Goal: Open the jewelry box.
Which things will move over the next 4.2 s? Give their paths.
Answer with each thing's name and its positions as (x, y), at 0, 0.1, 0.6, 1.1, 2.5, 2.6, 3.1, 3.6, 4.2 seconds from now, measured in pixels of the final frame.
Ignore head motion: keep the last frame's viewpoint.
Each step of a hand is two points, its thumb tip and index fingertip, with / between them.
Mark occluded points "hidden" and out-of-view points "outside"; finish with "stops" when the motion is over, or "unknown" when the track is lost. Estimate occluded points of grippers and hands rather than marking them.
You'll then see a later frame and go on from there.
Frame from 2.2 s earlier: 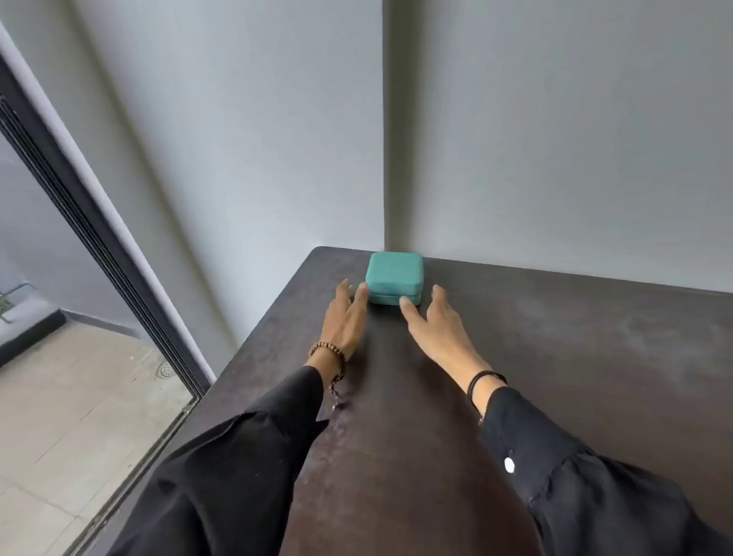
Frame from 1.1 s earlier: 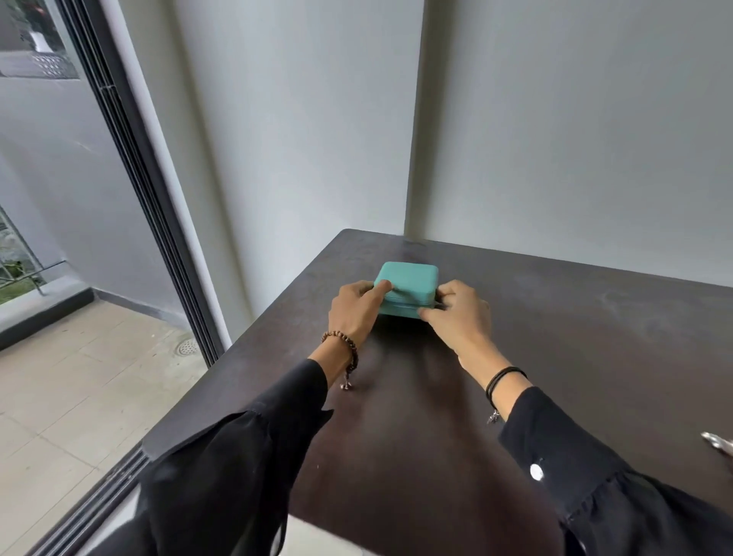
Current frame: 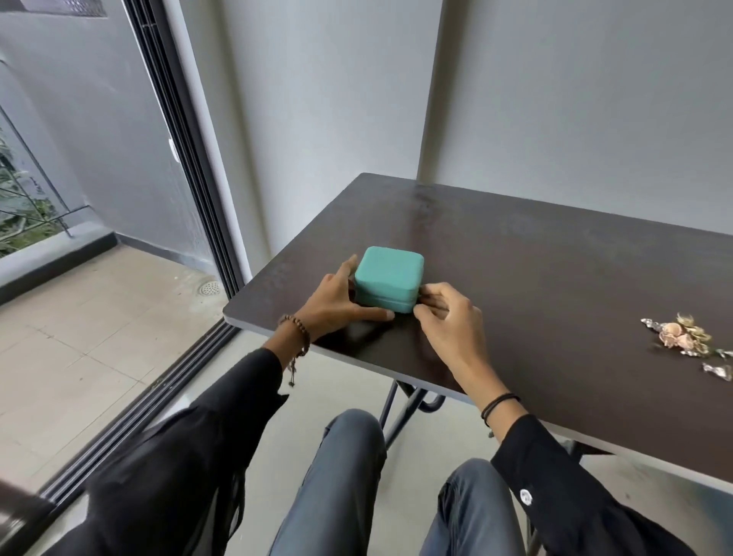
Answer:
teal jewelry box: (388, 279) (388, 279) (393, 281) (387, 274) (370, 268) (369, 267) (364, 281) (381, 282) (383, 282)
left hand: (396, 318)/(360, 263) (396, 314)/(365, 255) (402, 303)/(377, 256) (384, 289)/(387, 271) (385, 284)/(360, 246) (380, 286)/(362, 245) (378, 302)/(346, 238) (382, 310)/(350, 230) (377, 264)/(365, 253)
right hand: (423, 310)/(418, 294) (424, 307)/(417, 293) (428, 274)/(420, 274) (420, 263)/(414, 262) (399, 280)/(392, 279) (398, 276)/(394, 277) (336, 262)/(332, 260) (364, 238)/(364, 244) (428, 244)/(418, 270)

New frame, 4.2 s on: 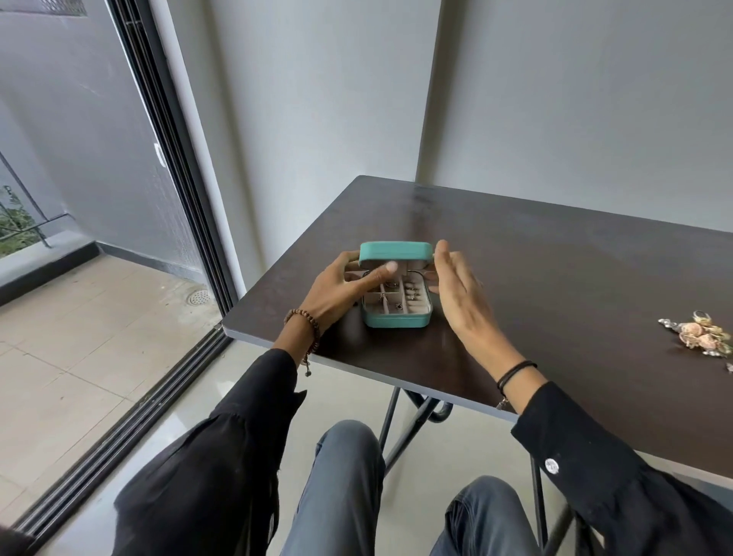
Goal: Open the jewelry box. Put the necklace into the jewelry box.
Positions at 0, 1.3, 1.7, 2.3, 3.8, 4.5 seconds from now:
thin gold necklace with ring pendant: hidden (409, 289) (411, 269) (436, 254) (550, 291) (555, 267)
left hand: (390, 268)/(374, 257) (372, 240)/(376, 249) (370, 242)/(375, 252) (375, 233)/(376, 225) (591, 189)/(569, 208) (565, 173)/(549, 193)
right hand: (445, 245)/(432, 273) (407, 256)/(409, 265) (418, 219)/(415, 227) (435, 208)/(430, 218) (601, 209)/(585, 219) (601, 250)/(583, 260)

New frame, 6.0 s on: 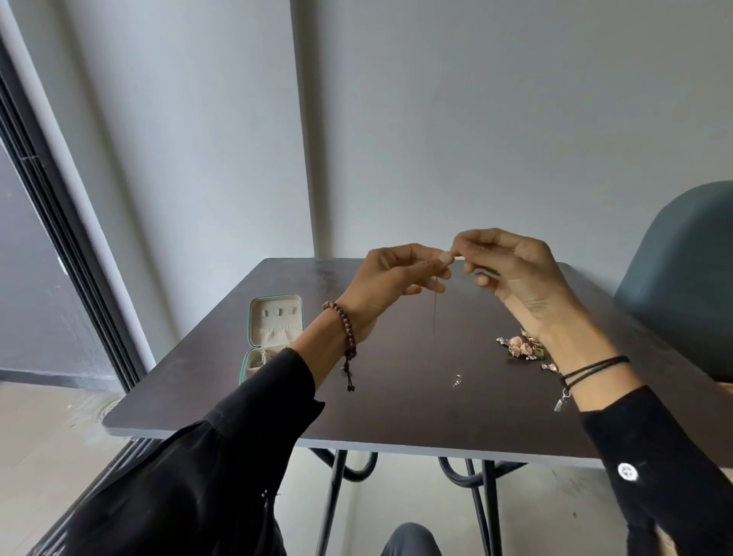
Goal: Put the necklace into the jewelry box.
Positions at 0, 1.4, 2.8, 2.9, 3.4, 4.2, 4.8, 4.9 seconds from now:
thin gold necklace with ring pendant: (447, 319) (473, 372) stops
silver necklace with oval pendant: hidden hidden (253, 362) (253, 362) (262, 338) (320, 311) (344, 338) (348, 333)
left hand: (444, 262)/(444, 265) (433, 324)/(437, 318) (245, 367)/(246, 359) (245, 366)/(246, 358) (251, 324)/(258, 315) (311, 267)/(312, 269) (356, 251)/(351, 269) (360, 251)/(357, 270)
right hand: (461, 249)/(459, 242) (454, 320)/(451, 315) (271, 353)/(255, 352) (273, 353)/(257, 354) (272, 314)/(266, 308) (347, 260)/(336, 255) (367, 268)/(365, 261) (368, 270)/(366, 259)

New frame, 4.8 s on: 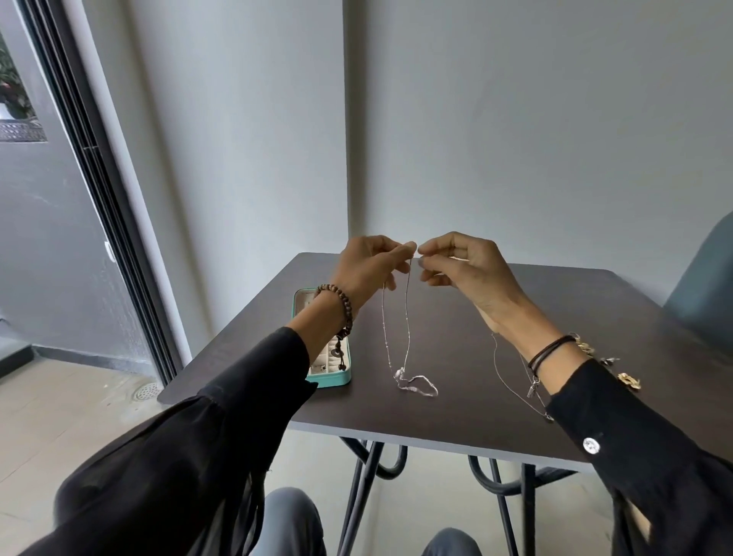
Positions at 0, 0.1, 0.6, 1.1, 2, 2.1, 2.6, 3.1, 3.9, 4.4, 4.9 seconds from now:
silver necklace with oval pendant: (397, 330) (402, 326) (427, 322) (425, 316) (429, 312) (433, 315) (441, 326) (444, 318) (456, 310) (446, 346) (444, 360)
left hand: (415, 244)/(406, 262) (419, 244)/(414, 263) (431, 240)/(418, 269) (422, 259)/(409, 278) (386, 216)/(397, 240) (402, 228)/(406, 260) (446, 252)/(434, 288) (426, 220)/(436, 236) (455, 221)/(460, 233) (445, 288)/(443, 293) (431, 303)/(435, 298)
right hand: (425, 261)/(422, 255) (426, 263)/(423, 252) (448, 235)/(452, 249) (459, 227)/(455, 237) (461, 259)/(461, 285) (461, 245)/(461, 269) (447, 207)/(449, 234) (465, 223)/(472, 246) (471, 224)/(468, 236) (456, 290)/(454, 288) (456, 300)/(449, 297)

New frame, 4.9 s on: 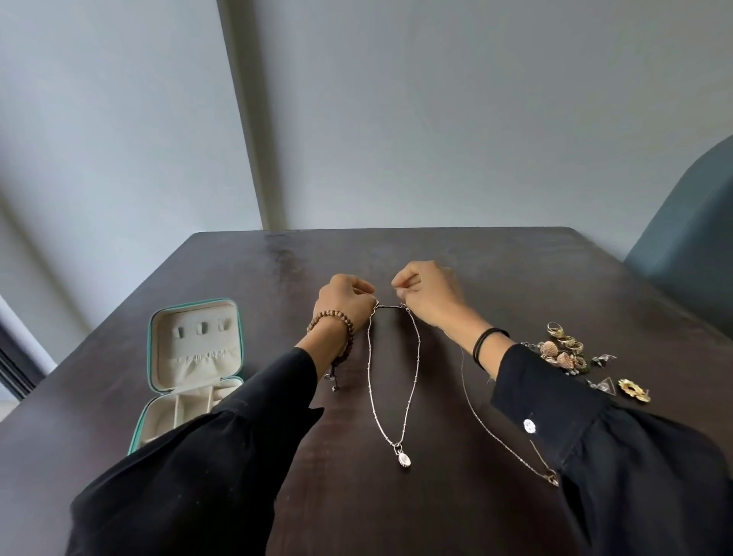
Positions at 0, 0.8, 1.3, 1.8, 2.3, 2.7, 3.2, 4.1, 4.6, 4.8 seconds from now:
short silver necklace with diamond-shaped pendant: hidden hidden hidden (104, 468) (71, 475) (142, 447) (239, 477) (304, 409) (319, 395) (323, 382)
left hand: (371, 299)/(375, 292) (209, 366)/(221, 353) (151, 422)/(152, 414) (133, 411)/(138, 404) (116, 289)/(171, 334) (159, 309)/(148, 366) (265, 276)/(275, 307) (311, 305)/(308, 303) (321, 325)/(329, 315) (353, 320)/(358, 314)
right hand: (404, 292)/(394, 288) (246, 359)/(235, 356) (182, 446)/(158, 432) (151, 423)/(139, 426) (180, 304)/(180, 298) (285, 272)/(283, 268) (290, 328)/(287, 306) (322, 310)/(325, 311) (338, 321)/(340, 316) (373, 316)/(376, 312)

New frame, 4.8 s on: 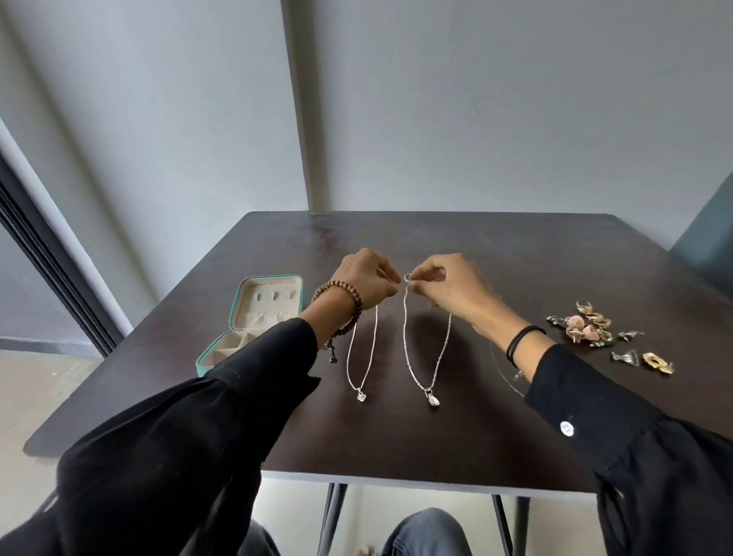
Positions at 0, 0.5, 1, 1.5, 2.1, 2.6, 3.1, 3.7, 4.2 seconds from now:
thin gold necklace with ring pendant: (505, 369) (505, 369) (508, 369) (510, 360) (529, 324) (514, 267) (516, 285) (512, 300) (512, 310)
left hand: (392, 287)/(396, 282) (489, 306)/(483, 304) (492, 324)/(486, 315) (497, 288)/(492, 280) (505, 286)/(500, 295) (476, 314)/(477, 319) (496, 394)/(468, 368) (502, 388)/(504, 382) (529, 417)/(509, 411)
right hand: (409, 285)/(412, 281) (496, 292)/(498, 288) (496, 295)/(503, 306) (496, 269)/(489, 264) (531, 214)/(530, 222) (543, 144)/(542, 161) (559, 138)/(566, 153) (517, 189)/(515, 192) (512, 211)/(510, 215)

